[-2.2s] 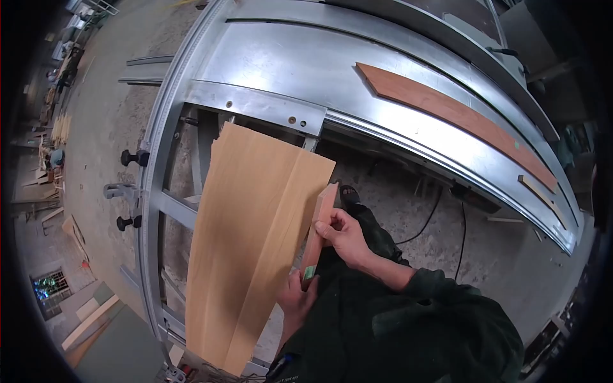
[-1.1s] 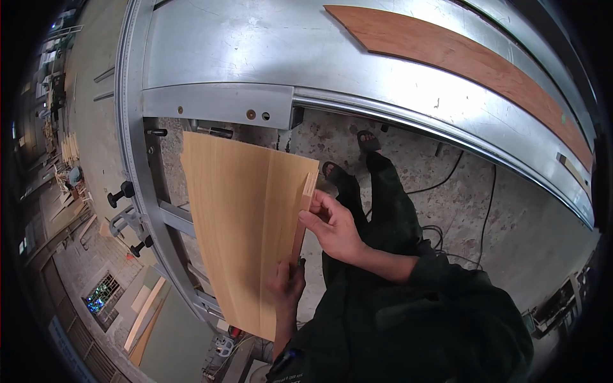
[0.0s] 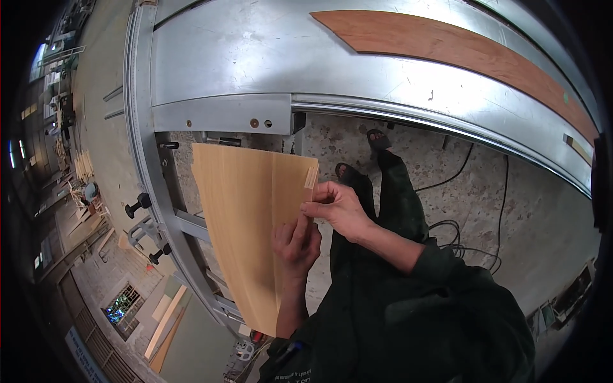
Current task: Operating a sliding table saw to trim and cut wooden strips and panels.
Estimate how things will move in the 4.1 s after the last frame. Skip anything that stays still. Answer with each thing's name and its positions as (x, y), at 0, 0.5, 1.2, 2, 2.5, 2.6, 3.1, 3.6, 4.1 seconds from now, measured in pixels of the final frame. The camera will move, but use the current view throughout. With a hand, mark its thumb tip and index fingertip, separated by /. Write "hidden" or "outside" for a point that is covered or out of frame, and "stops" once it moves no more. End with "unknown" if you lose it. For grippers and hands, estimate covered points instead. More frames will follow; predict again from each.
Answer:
short reddish mitered wood strip with green tape: (303, 228) (303, 229) (303, 224) (289, 235) (280, 246) (278, 243) (272, 230) (277, 229) (286, 242)
left hand: (311, 226)/(307, 214) (310, 226)/(306, 212) (310, 224)/(304, 209) (294, 228)/(274, 211) (278, 242)/(250, 224) (278, 242)/(247, 225) (281, 238)/(248, 226) (284, 236)/(251, 223) (289, 226)/(260, 210)
right hand: (305, 207)/(308, 198) (306, 201)/(314, 184) (304, 198)/(306, 192) (306, 224)/(299, 214) (316, 237)/(299, 217) (317, 237)/(300, 217) (314, 217)/(297, 184) (321, 219)/(306, 192) (307, 221)/(299, 204)

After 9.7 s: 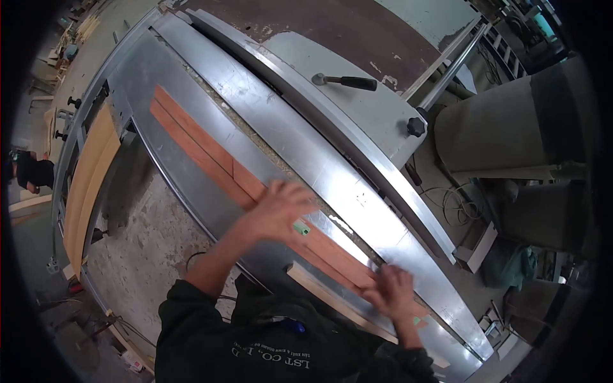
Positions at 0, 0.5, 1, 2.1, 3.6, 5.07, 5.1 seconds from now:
short reddish mitered wood strip with green tape: (311, 237) (328, 177) (317, 134) (276, 92) (322, 171) (105, 257) (108, 259)
left hand: (306, 227)/(312, 207) (326, 181)/(328, 163) (301, 115)/(280, 109) (255, 75)/(247, 76) (320, 143)/(299, 141) (109, 279)/(99, 265) (108, 277)/(97, 264)
right hand: (374, 288)/(389, 267) (383, 243)/(392, 228) (364, 199)/(359, 188) (316, 149)/(306, 130) (367, 237)/(362, 225) (92, 279)/(85, 255) (88, 273)/(83, 249)

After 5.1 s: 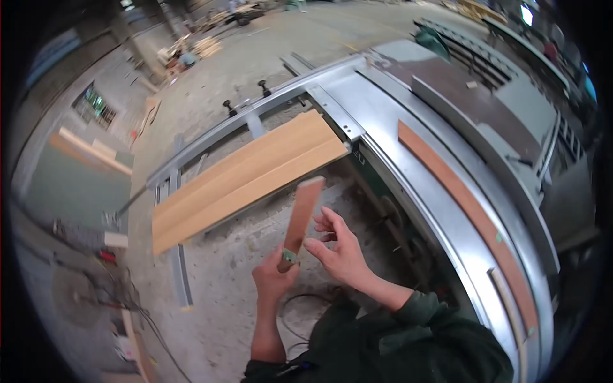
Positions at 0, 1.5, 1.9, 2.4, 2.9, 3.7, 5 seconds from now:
short reddish mitered wood strip with green tape: (290, 249) (298, 175) (298, 174) (298, 175) (310, 165) (302, 166) (387, 166)
left hand: (298, 265)/(289, 245) (277, 192)/(280, 184) (278, 191)/(281, 184) (278, 192)/(280, 184) (305, 174)/(315, 158) (301, 162)/(313, 146) (354, 100)/(339, 94)
right hand: (313, 242)/(326, 213) (327, 158)/(330, 159) (327, 159)/(331, 161) (328, 158)/(332, 161) (324, 155)/(327, 163) (319, 155)/(319, 155) (416, 226)/(422, 199)

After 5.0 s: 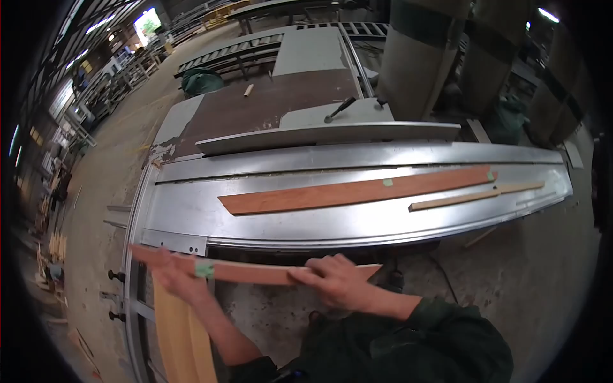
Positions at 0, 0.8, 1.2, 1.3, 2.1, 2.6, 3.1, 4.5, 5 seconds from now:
short reddish mitered wood strip with green tape: (244, 274) (371, 151) (344, 146) (333, 147) (298, 149) (283, 150) (272, 148) (241, 150) (231, 153)
metal sliding saw table: (321, 187) (321, 187) (321, 187) (321, 187) (321, 187) (321, 187) (321, 187) (284, 214) (281, 218)
left hand: (167, 249)/(155, 250) (355, 149)/(333, 153) (328, 148)/(305, 156) (319, 149)/(296, 157) (279, 152)/(268, 156) (259, 155)/(255, 158) (238, 162)/(232, 168) (235, 239)/(230, 257) (236, 239)/(231, 255)
right hand: (318, 283)/(296, 268) (417, 153)/(408, 148) (392, 152)/(379, 149) (384, 152)/(370, 149) (342, 151)/(329, 149) (324, 155)/(311, 150) (306, 155)/(294, 151) (255, 161)/(251, 159) (246, 164)/(240, 160)

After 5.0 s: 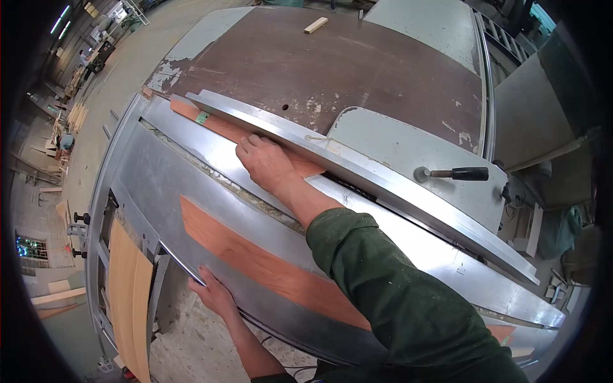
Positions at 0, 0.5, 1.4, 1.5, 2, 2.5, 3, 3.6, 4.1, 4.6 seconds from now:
short reddish mitered wood strip with green tape: (235, 133) (222, 127) (210, 121) (208, 121) (205, 119) (200, 117) (194, 113) (187, 105) (162, 127) (145, 320)
metal sliding saw table: (278, 241) (275, 239) (274, 236) (273, 235) (271, 233) (267, 232) (262, 229) (274, 206) (270, 199) (263, 211)
left hand: (200, 268)/(193, 273) (203, 270)/(196, 274) (203, 270)/(198, 276) (203, 270)/(197, 276) (200, 267)/(197, 273) (198, 265)/(195, 271) (196, 264)/(191, 270) (204, 261)/(192, 270) (206, 255)/(192, 265) (215, 278)/(208, 276)
right hand: (251, 160)/(244, 151) (235, 150)/(233, 146) (226, 144)/(220, 139) (225, 143)/(219, 138) (218, 141)/(215, 137) (213, 137)/(210, 134) (204, 131)/(203, 129) (197, 121)/(193, 116) (176, 131)/(175, 113) (207, 378)/(182, 331)

